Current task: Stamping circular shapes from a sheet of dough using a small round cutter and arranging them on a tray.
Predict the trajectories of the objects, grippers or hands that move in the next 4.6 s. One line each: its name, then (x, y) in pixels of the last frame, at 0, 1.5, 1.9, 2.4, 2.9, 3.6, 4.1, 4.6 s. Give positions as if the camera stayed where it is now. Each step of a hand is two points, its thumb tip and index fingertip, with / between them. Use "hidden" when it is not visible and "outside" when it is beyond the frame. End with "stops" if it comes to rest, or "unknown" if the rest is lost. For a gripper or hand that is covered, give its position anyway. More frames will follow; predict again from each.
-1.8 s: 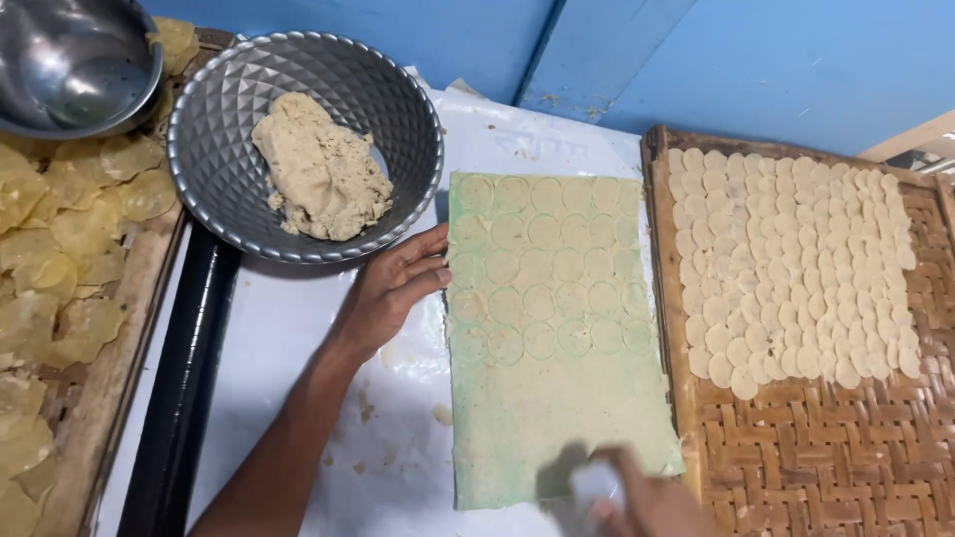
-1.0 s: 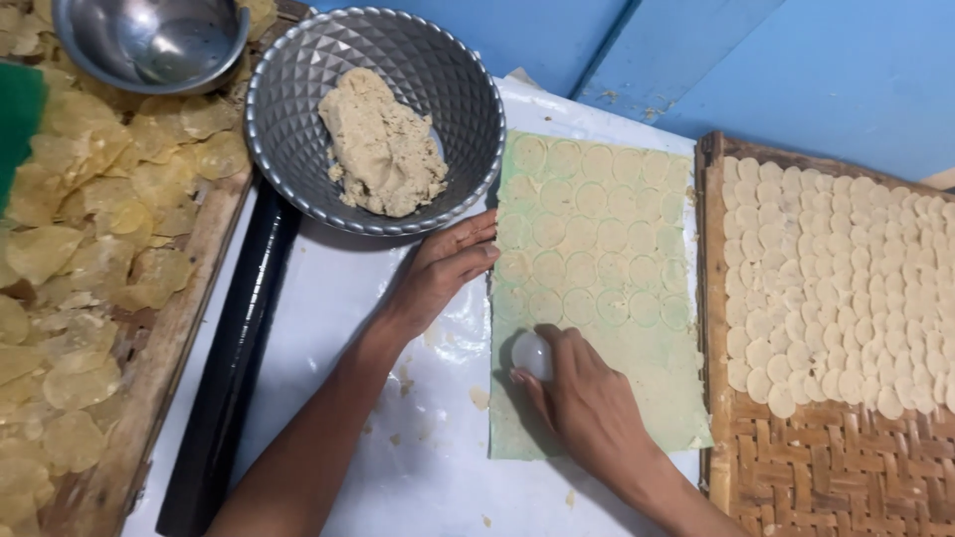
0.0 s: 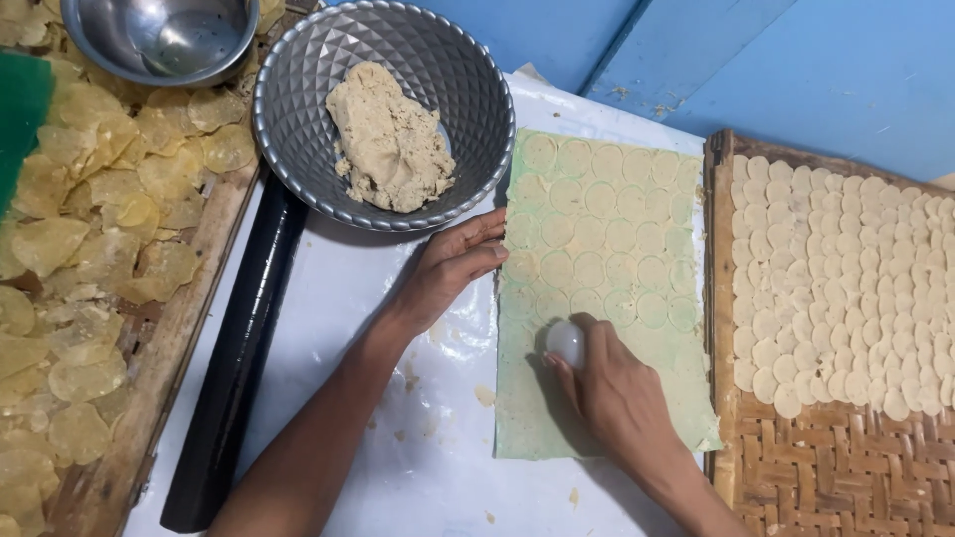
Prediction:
small white round cutter: (564, 342) (587, 346) (589, 341) (624, 346) (622, 345) (672, 348) (656, 352) (655, 352)
right hand: (554, 358)/(582, 322) (575, 355)/(597, 325) (576, 350)/(596, 331) (620, 355)/(638, 331) (609, 347)/(638, 332) (659, 354)/(689, 334) (643, 351)/(674, 342) (645, 354)/(665, 342)

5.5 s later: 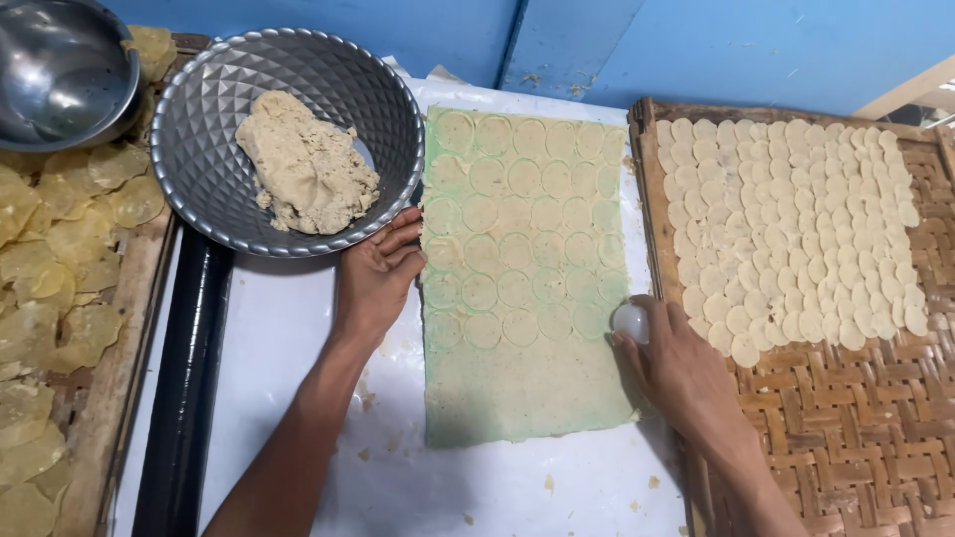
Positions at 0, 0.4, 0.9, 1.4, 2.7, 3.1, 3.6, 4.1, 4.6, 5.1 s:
small white round cutter: (631, 322) (623, 317) (663, 360) (618, 453) (463, 366) (470, 367) (473, 411) (480, 411) (511, 362) (507, 358)
left hand: (421, 260)/(413, 216) (425, 259)/(410, 216) (422, 264)/(419, 218) (413, 261)/(427, 224) (433, 280)/(438, 228) stops
right hand: (618, 333)/(641, 304) (615, 324)/(640, 313) (660, 364)/(672, 350) (629, 448)/(618, 440) (452, 374)/(486, 344) (459, 383)/(481, 343) (462, 423)/(494, 385) (467, 432)/(489, 385) (500, 381)/(522, 332) (496, 371)/(522, 329)

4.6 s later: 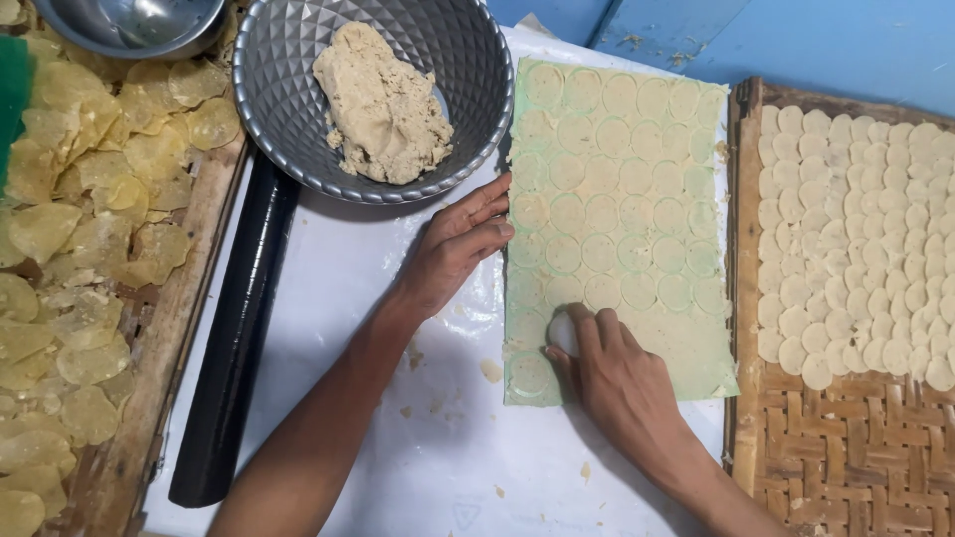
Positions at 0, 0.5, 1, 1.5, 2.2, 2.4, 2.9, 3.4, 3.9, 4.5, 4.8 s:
small white round cutter: (564, 331) (560, 327) (614, 335) (603, 327) (646, 339) (653, 337) (638, 335) (622, 329) (679, 330) (657, 335) (649, 333)
left hand: (500, 234)/(516, 182) (501, 234)/(516, 182) (503, 236)/(517, 183) (501, 235)/(519, 182) (511, 252)/(514, 178) (508, 252)/(512, 177) (498, 242)/(500, 172) (496, 246)/(500, 175) (491, 240)/(486, 163) stops
right hand: (550, 349)/(579, 303) (546, 338)/(581, 300) (600, 350)/(622, 309) (585, 340)/(616, 308) (640, 350)/(664, 322) (644, 345)/(668, 320) (622, 349)/(650, 310) (607, 339)/(634, 311) (664, 341)/(683, 313) (641, 346)/(659, 307) (636, 338)/(663, 323)

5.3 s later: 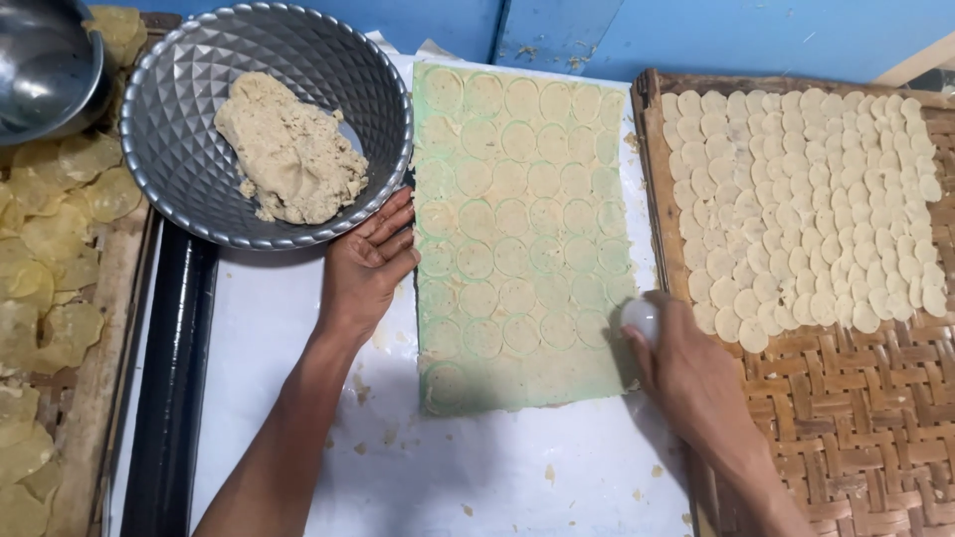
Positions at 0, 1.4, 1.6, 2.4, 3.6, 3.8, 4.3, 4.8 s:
small white round cutter: (640, 319) (605, 427) (586, 451) (587, 430) (507, 397) (506, 399) (546, 398) (552, 399)
left hand: (416, 261)/(405, 196) (417, 257)/(408, 195) (419, 265)/(411, 201) (427, 262)/(424, 207) (440, 276)/(440, 217) (441, 277)/(441, 219) (444, 277)/(440, 211) (448, 281)/(442, 214)
right hand: (633, 326)/(651, 298) (599, 434)/(607, 402) (580, 461)/(592, 424) (579, 453)/(591, 395) (493, 411)/(528, 377) (494, 416)/(521, 376) (537, 413)/(563, 376) (542, 414)/(562, 373)

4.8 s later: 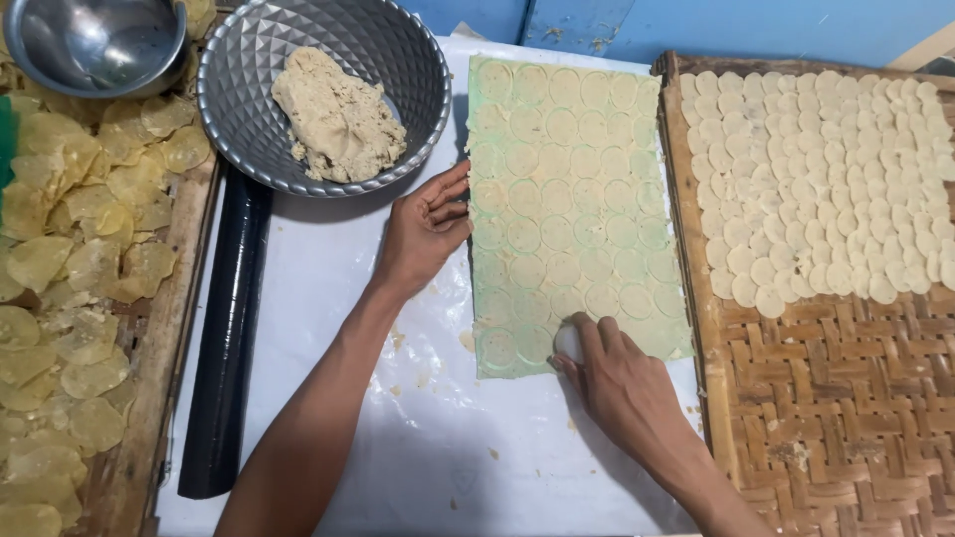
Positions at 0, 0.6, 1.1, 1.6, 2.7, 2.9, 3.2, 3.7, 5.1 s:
small white round cutter: (570, 343) (567, 340) (620, 359) (588, 336) (608, 335) (599, 329) (595, 327) (661, 331) (694, 306)
green board with dough sheet: (571, 213) (571, 213) (564, 216) (564, 212) (547, 198) (546, 195) (548, 193) (549, 197) (558, 238)
left hand: (473, 229)/(469, 167) (473, 233)/(474, 168) (460, 222)/(451, 160) (460, 219)/(456, 163) (448, 203)/(448, 162) (449, 201)/(449, 160) (450, 203)/(449, 161) (450, 199)/(450, 159) (461, 207)/(470, 178)
right hand: (560, 355)/(580, 320) (552, 353)/(576, 319) (604, 373)/(633, 336) (570, 344)/(606, 332) (596, 349)/(621, 311) (586, 333)/(615, 323) (584, 334)/(611, 316) (647, 335)/(672, 312) (684, 305)/(708, 303)

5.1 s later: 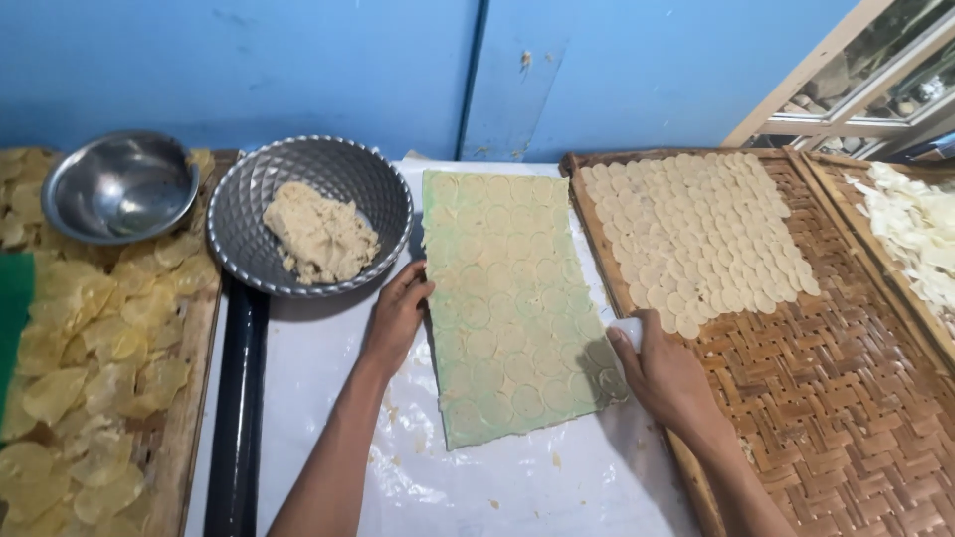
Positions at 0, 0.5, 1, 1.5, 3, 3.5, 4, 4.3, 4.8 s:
small white round cutter: (625, 334) (658, 296) hidden hidden hidden hidden hidden hidden hidden
green board with dough sheet: (512, 300) (518, 303) (621, 274) (661, 269) (677, 259) (668, 273) (686, 272) (694, 291) (697, 288)
round dough disc: hidden hidden hidden hidden (698, 311) (752, 282) (799, 230) stops
left hand: (431, 286)/(435, 264) (432, 284)/(434, 260) (508, 249)/(509, 233) (592, 249)/(598, 233) (624, 265)/(616, 235) (604, 254)/(606, 235) (610, 247)/(615, 232) (623, 255)/(624, 243) (617, 247)/(630, 238)
right hand: (617, 333)/(636, 330) (649, 309)/(665, 280) (696, 352)/(681, 318) (788, 320)/(778, 309) (706, 320)/(702, 316) (761, 280)/(752, 277) (796, 231)/(793, 232) (801, 226)/(802, 224) (810, 222)/(813, 223)

